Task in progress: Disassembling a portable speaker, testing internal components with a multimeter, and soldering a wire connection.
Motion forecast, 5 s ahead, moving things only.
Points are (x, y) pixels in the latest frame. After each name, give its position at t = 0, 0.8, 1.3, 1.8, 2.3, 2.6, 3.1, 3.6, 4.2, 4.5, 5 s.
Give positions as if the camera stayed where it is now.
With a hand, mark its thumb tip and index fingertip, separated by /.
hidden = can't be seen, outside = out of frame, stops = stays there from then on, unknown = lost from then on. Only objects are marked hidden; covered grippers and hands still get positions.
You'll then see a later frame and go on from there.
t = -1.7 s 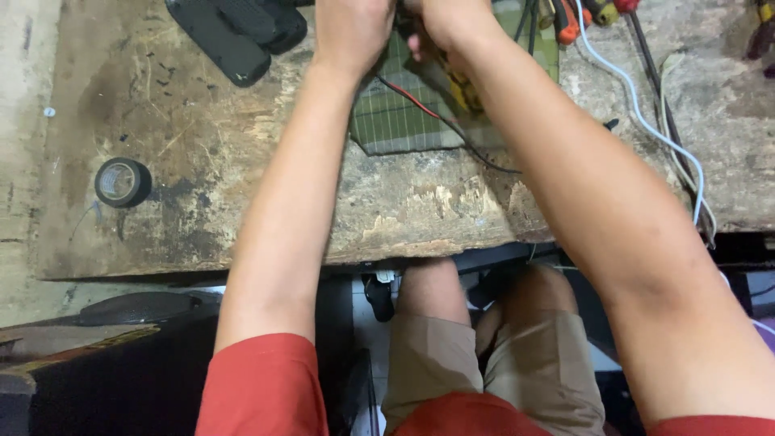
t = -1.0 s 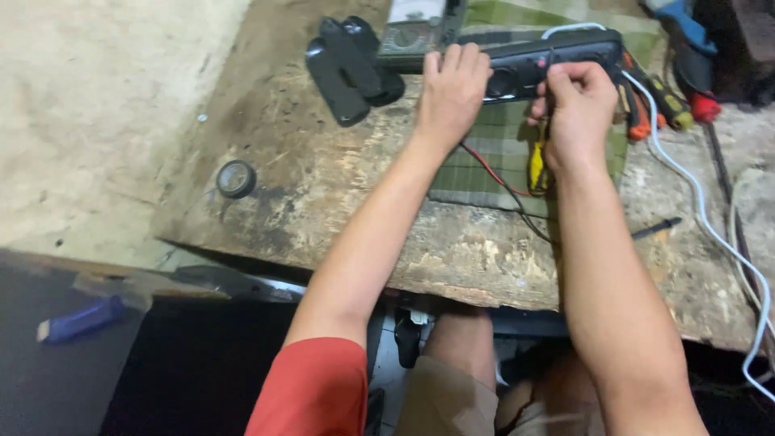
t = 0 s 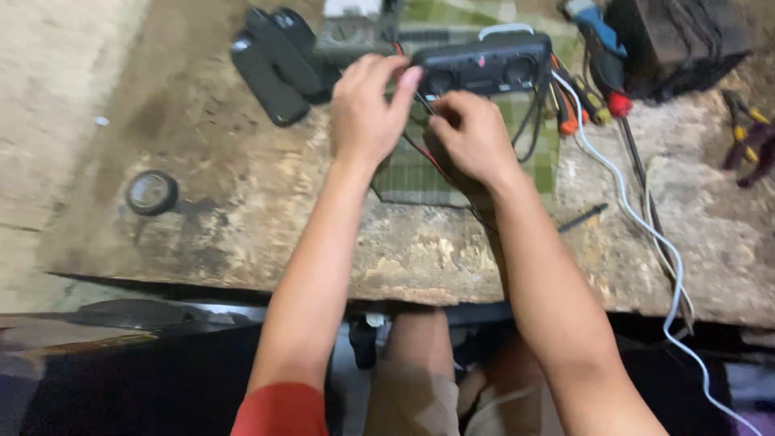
yellow and black screwdriver: hidden (460, 135) (460, 135) (460, 135) (437, 111) (480, 121) (459, 132) (457, 135) (441, 159) (433, 130) (437, 152)
left hand: (412, 73)/(401, 67) (422, 120)/(411, 141) (393, 154)/(385, 171) (433, 113)/(420, 137) (401, 62)/(383, 100) (389, 36)/(379, 9) (444, 47)/(439, 38) (448, 50)/(439, 40) stops
right hand: (435, 118)/(432, 105) (462, 314)/(461, 314) (482, 297)/(483, 295) (491, 318)/(483, 308) (441, 125)/(441, 100) (477, 133)/(472, 112) (463, 140)/(457, 125) (463, 143)/(456, 126) (435, 132)/(430, 125) (430, 140)/(434, 135) (428, 122)/(425, 135)

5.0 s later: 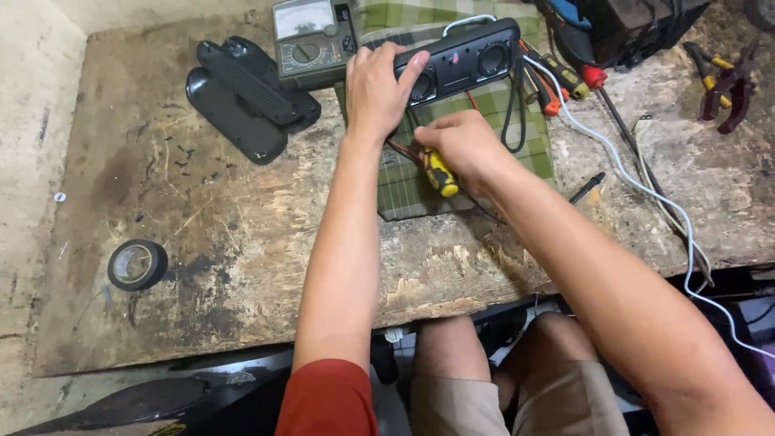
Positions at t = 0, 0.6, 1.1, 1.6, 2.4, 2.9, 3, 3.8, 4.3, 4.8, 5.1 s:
yellow and black screwdriver: (431, 161) (440, 167) (437, 172) (437, 167) (454, 168) (460, 173) (464, 175) (439, 183) (391, 168) (340, 152) (309, 143)
black portable speaker body: (457, 63) (454, 63) (455, 66) (454, 63) (454, 63) (457, 64) (455, 63) (453, 62) (451, 62) (449, 61) (435, 71)
small square-framed speaker driver: (420, 86) (419, 87) (421, 88) (420, 86) (420, 86) (423, 89) (422, 88) (416, 84) (417, 79) (409, 88) (404, 93)
left hand: (425, 57)/(405, 55) (422, 57)/(404, 56) (423, 59)/(404, 55) (423, 57)/(406, 55) (423, 60)/(405, 56) (424, 60)/(406, 55) (423, 58)/(407, 55) (386, 41)/(404, 43) (388, 37)/(403, 42) (404, 54)/(405, 55) (399, 55)/(407, 50)
right hand: (418, 135)/(419, 149) (422, 133)/(414, 142) (407, 131)/(422, 133) (411, 126)/(415, 130) (416, 116)/(420, 122) (413, 122)/(427, 119) (416, 123)/(430, 119) (413, 110)/(420, 120) (406, 106)/(415, 109) (328, 102)/(331, 94) (230, 187)/(233, 187)

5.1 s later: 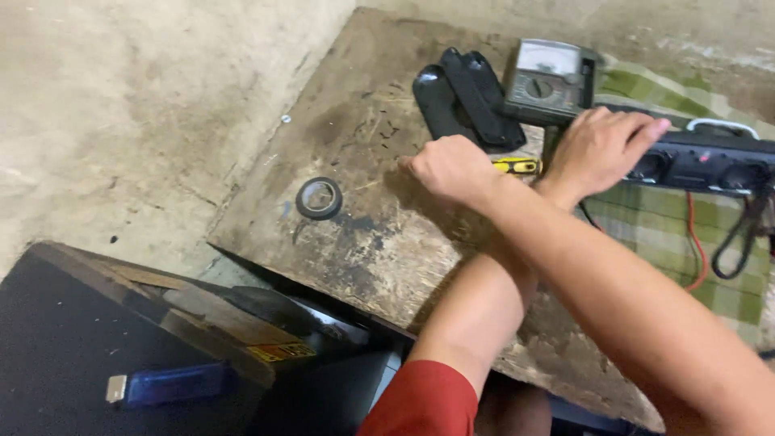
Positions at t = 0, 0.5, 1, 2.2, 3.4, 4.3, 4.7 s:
yellow and black screwdriver: (503, 166) (685, 202) (771, 244) (693, 230) (671, 255) (671, 255) (664, 261)
black portable speaker body: (700, 161) (672, 158) (703, 163) (701, 160) stops
left hand: (662, 130)/(658, 127) (655, 127)/(652, 129) (686, 143)/(671, 129) (687, 138)/(676, 131) (680, 140)/(671, 132) stops
right hand: (426, 172)/(425, 173) (748, 112)/(711, 114) (733, 233)/(751, 204) (682, 243)/(675, 216) (652, 209)/(655, 214) (650, 196)/(651, 202) (661, 196)/(660, 208)

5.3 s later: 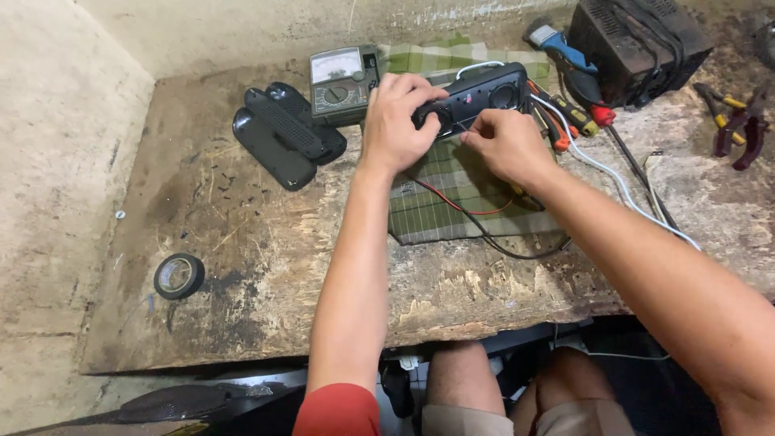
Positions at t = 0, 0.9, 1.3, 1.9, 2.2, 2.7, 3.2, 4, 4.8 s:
yellow and black screwdriver: (517, 188) (621, 156) (662, 143) stops
left hand: (435, 116)/(443, 103) (299, 180)/(299, 176) (282, 202)/(263, 198) (418, 107)/(417, 88) (415, 109)/(420, 88) (415, 109)/(424, 90) (422, 114)/(426, 108) (431, 116)/(427, 115) (431, 113)/(429, 117)
right hand: (461, 136)/(475, 145) (635, 86)/(636, 80) (551, 103)/(546, 92) (452, 111)/(442, 101) (455, 116)/(439, 104) (458, 112)/(441, 109) (460, 109)/(445, 104) (458, 102)/(454, 103) (457, 109)/(458, 112)

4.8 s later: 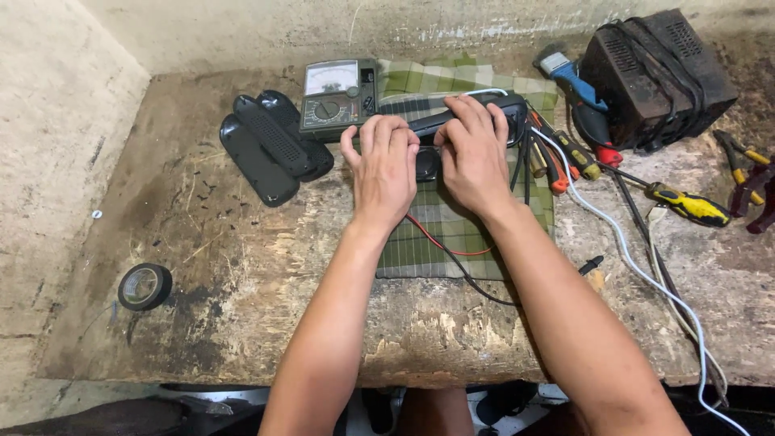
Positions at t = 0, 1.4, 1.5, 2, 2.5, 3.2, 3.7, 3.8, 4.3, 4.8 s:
small square-framed speaker driver: (426, 166) (442, 173) (443, 166) (444, 167) (443, 163) (431, 161) stops
left hand: (413, 144)/(412, 148) (414, 164)/(420, 161) (407, 160)/(416, 157) (417, 167)/(429, 158) (418, 163)/(429, 152) (409, 152)/(416, 146) stops
right hand: (444, 141)/(444, 145) (440, 186)/(453, 163) (438, 180)/(448, 156) (440, 187)/(450, 151) (436, 184)/(453, 141) (428, 179)/(445, 144) (427, 180)/(446, 147) stops

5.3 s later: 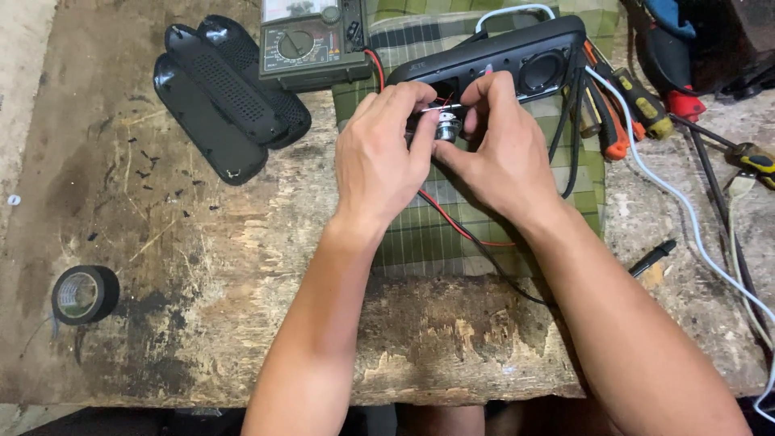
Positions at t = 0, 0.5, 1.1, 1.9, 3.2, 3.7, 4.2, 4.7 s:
small square-framed speaker driver: (444, 122) (445, 121) (443, 122) (442, 109) (436, 115) (435, 110) (429, 96) (430, 82)
left hand: (429, 114)/(430, 101) (428, 111)/(433, 102) (417, 112)/(432, 98) (410, 104)/(421, 86) (426, 103)/(415, 45) (423, 97)/(408, 50) (392, 91)/(385, 51) (384, 81)/(381, 58)
right hand: (437, 143)/(470, 106) (435, 148)/(469, 108) (434, 150)/(469, 105) (447, 131)/(456, 115) (462, 101)/(475, 100) (436, 145)/(459, 80) (435, 125)/(454, 67) (441, 114)/(448, 56)

